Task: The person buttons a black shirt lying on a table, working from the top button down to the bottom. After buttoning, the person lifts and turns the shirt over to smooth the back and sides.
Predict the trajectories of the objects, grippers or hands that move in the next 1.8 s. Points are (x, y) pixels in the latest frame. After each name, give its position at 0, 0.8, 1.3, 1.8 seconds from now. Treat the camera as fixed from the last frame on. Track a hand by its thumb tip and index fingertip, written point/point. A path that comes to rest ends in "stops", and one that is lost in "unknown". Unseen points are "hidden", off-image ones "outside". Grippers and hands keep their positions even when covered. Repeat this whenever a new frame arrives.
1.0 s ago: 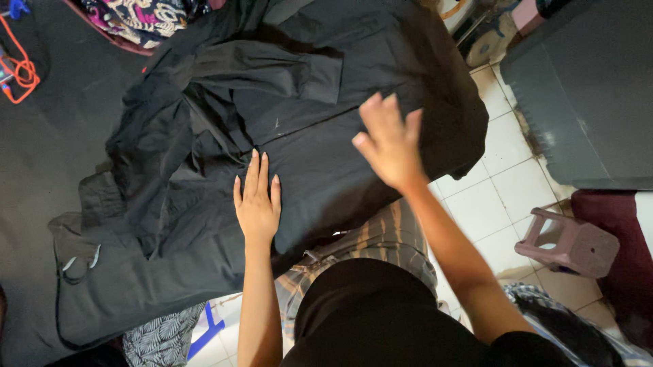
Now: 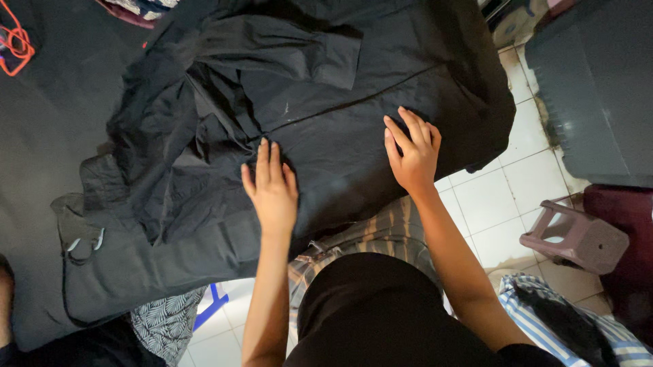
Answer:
left hand: (290, 165)/(281, 144) (383, 139)/(375, 110) stops
right hand: (387, 133)/(387, 120) (388, 128)/(397, 118) (389, 121)/(395, 114) (407, 116)/(407, 99)

